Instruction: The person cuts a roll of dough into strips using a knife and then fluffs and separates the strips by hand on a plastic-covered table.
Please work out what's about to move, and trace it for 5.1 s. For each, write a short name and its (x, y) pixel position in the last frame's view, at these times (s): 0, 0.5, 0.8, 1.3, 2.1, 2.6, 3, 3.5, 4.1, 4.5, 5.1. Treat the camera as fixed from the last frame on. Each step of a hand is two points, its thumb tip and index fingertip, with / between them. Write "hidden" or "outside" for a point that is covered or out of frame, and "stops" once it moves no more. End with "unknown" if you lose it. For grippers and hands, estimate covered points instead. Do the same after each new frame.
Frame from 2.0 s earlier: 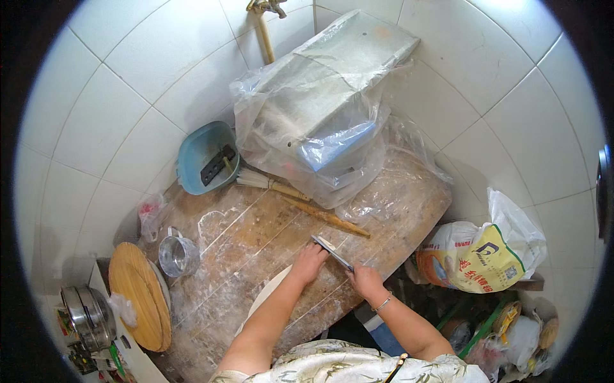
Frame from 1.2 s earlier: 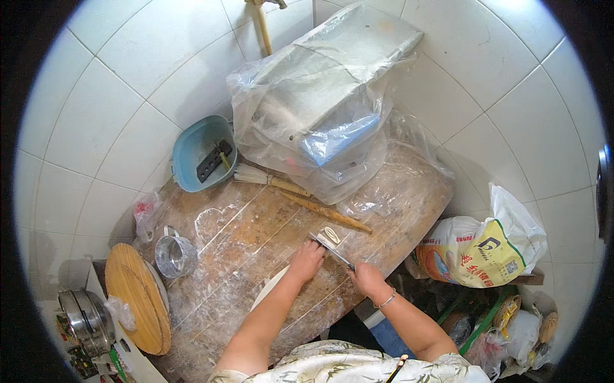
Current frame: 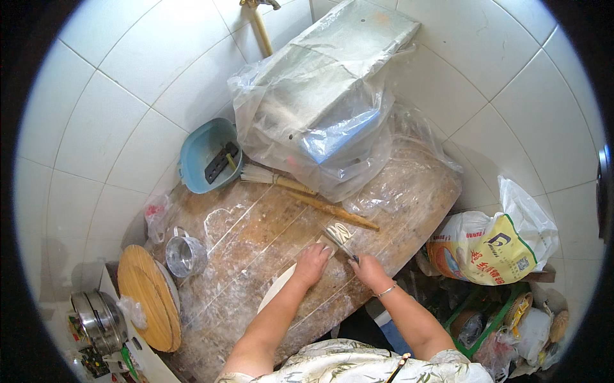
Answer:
steel cleaver with dark handle: (339, 245) (331, 247) (340, 247) (331, 248) (335, 254) (341, 257) (329, 247) (341, 264) (339, 259) (325, 251) (338, 266)
long folded roll of dough: (277, 286) (278, 288) (277, 289) (277, 292) (277, 297) stops
left hand: (327, 260)/(330, 250) (327, 260)/(328, 252) (326, 259)/(328, 253) (328, 260)/(329, 253) (323, 261)/(326, 255) (324, 266)/(326, 259) (323, 264)/(329, 256) (324, 265)/(327, 260) (322, 267)/(325, 261) (320, 269)/(325, 258) (320, 268)/(322, 263)
right hand: (351, 263)/(358, 263) (351, 270)/(357, 268) (351, 264)/(359, 262) (348, 268)/(357, 268) (352, 272)/(359, 270) (357, 275)/(365, 271) (346, 266)/(354, 264) (354, 276)/(362, 276) (354, 278)/(362, 275) (341, 270)/(348, 268) (350, 279)/(358, 278)

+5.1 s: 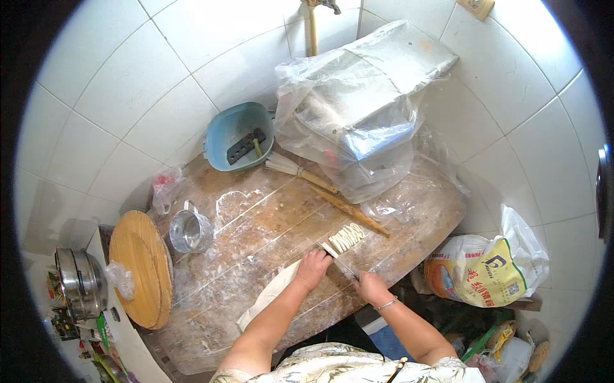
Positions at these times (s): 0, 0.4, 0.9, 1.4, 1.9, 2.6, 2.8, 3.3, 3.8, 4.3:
steel cleaver with dark handle: (342, 266) (338, 251) (332, 259) (341, 268) (330, 252) (328, 255) (338, 265) (323, 256) (337, 274) (330, 259)
left hand: (326, 265)/(329, 260) (323, 267)/(329, 259) (324, 267)/(327, 261) (322, 269)/(325, 264) (321, 270)/(326, 262) (322, 271)/(324, 264) (320, 271)/(322, 266) (320, 274)/(323, 265) (317, 274)/(320, 270) (315, 276)/(318, 268)
right hand: (353, 280)/(360, 280) (349, 271)/(356, 270) (349, 279)/(354, 278) (352, 284)/(359, 283) (342, 273)/(348, 271) (339, 276)/(347, 277) (349, 283)/(357, 283) (337, 277)/(342, 275) (347, 289)/(355, 288) (340, 281)/(346, 279)

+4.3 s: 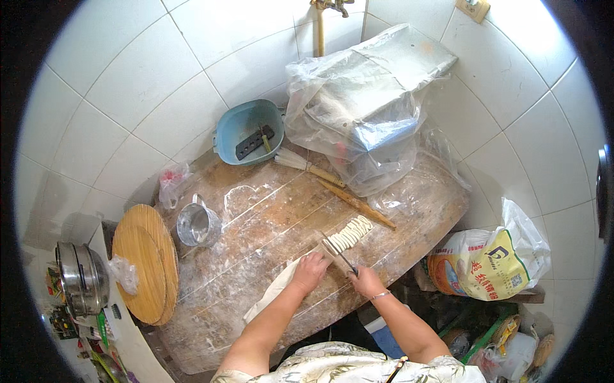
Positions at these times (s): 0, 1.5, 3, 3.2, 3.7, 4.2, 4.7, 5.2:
steel cleaver with dark handle: (338, 254) (333, 257) (331, 262) (335, 274) (332, 260) (317, 260) (334, 278) (324, 259)
long folded roll of dough: (279, 282) (278, 285) (276, 287) (275, 287) (276, 288) (271, 292) stops
left hand: (324, 270)/(327, 262) (322, 272)/(324, 266) (318, 276)/(320, 269) (318, 276)/(319, 271) (317, 277)/(321, 269) stops
right hand: (349, 275)/(354, 273) (345, 278)/(352, 277) (343, 280)/(350, 280) (346, 286)/(353, 286) (342, 282)/(348, 280) (333, 280)/(341, 280) (346, 289)/(354, 288) (336, 279)/(342, 276)

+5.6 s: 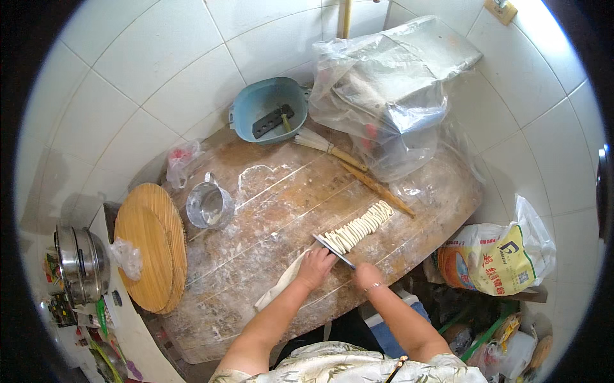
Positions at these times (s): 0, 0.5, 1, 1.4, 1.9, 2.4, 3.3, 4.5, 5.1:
steel cleaver with dark handle: (334, 252) (345, 263) (332, 245) (330, 254) (341, 266) (330, 246) (335, 262) (324, 250) (315, 255)
left hand: (330, 266)/(333, 258) (326, 268)/(330, 262) (325, 269)/(330, 261) (325, 270)/(329, 262) (322, 272)/(327, 264) (323, 272)/(327, 263) (319, 274)/(322, 267) stops
right hand: (353, 271)/(357, 271) (356, 275)/(362, 275) (345, 264)/(348, 262) (348, 276)/(356, 276) (351, 277)/(361, 280) (341, 266)/(347, 267) (346, 280)/(354, 279) (338, 272)/(343, 270) (336, 275)/(341, 274)

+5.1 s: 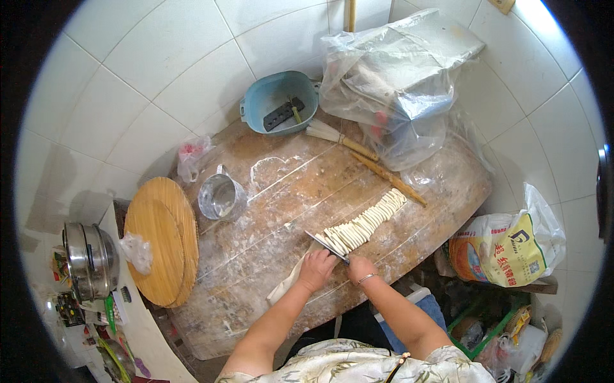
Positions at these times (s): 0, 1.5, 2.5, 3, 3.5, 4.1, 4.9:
steel cleaver with dark handle: (327, 246) (329, 250) (337, 249) (332, 260) (338, 269) (337, 253) (333, 268)
left hand: (331, 267)/(334, 258) (327, 270)/(329, 261) (324, 273)/(328, 263) (323, 276)/(327, 265) (322, 277)/(325, 268) (321, 276)/(325, 266) (317, 279)/(321, 270)
right hand: (349, 266)/(354, 265) (350, 270)/(354, 269) (349, 269)/(353, 265) (351, 276)/(357, 277) (350, 278)/(360, 281) (347, 273)/(357, 273) (345, 282)/(356, 284)

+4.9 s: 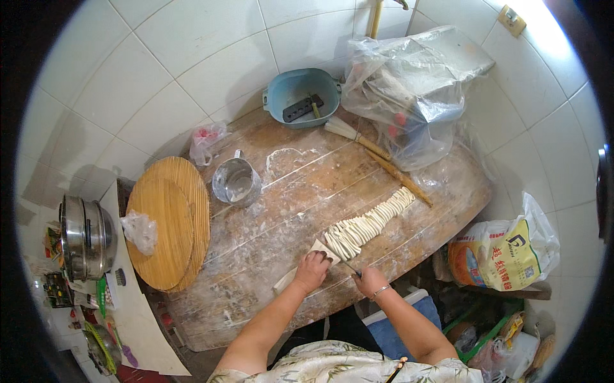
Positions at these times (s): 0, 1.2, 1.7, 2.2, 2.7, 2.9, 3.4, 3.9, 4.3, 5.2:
steel cleaver with dark handle: (342, 261) (331, 247) (322, 252) (333, 266) (335, 253) (335, 272) (330, 255) (318, 256) (332, 278) (316, 263)
left hand: (324, 272)/(329, 263) (323, 274)/(328, 264) (323, 274)/(328, 266) (319, 277)/(323, 269) (318, 277)/(323, 267) (318, 278)/(323, 269) (314, 279)/(320, 270) (317, 278)/(321, 271) (313, 281)/(317, 274) (314, 280)/(316, 274)
right hand: (352, 276)/(362, 279) (343, 267)/(350, 267) (342, 273)/(347, 273) (348, 283)/(355, 285) (345, 274)/(352, 274) (347, 283)/(354, 284) (341, 274)/(349, 276) (336, 277)/(341, 276) (344, 287)/(353, 288) (338, 283)/(342, 282)

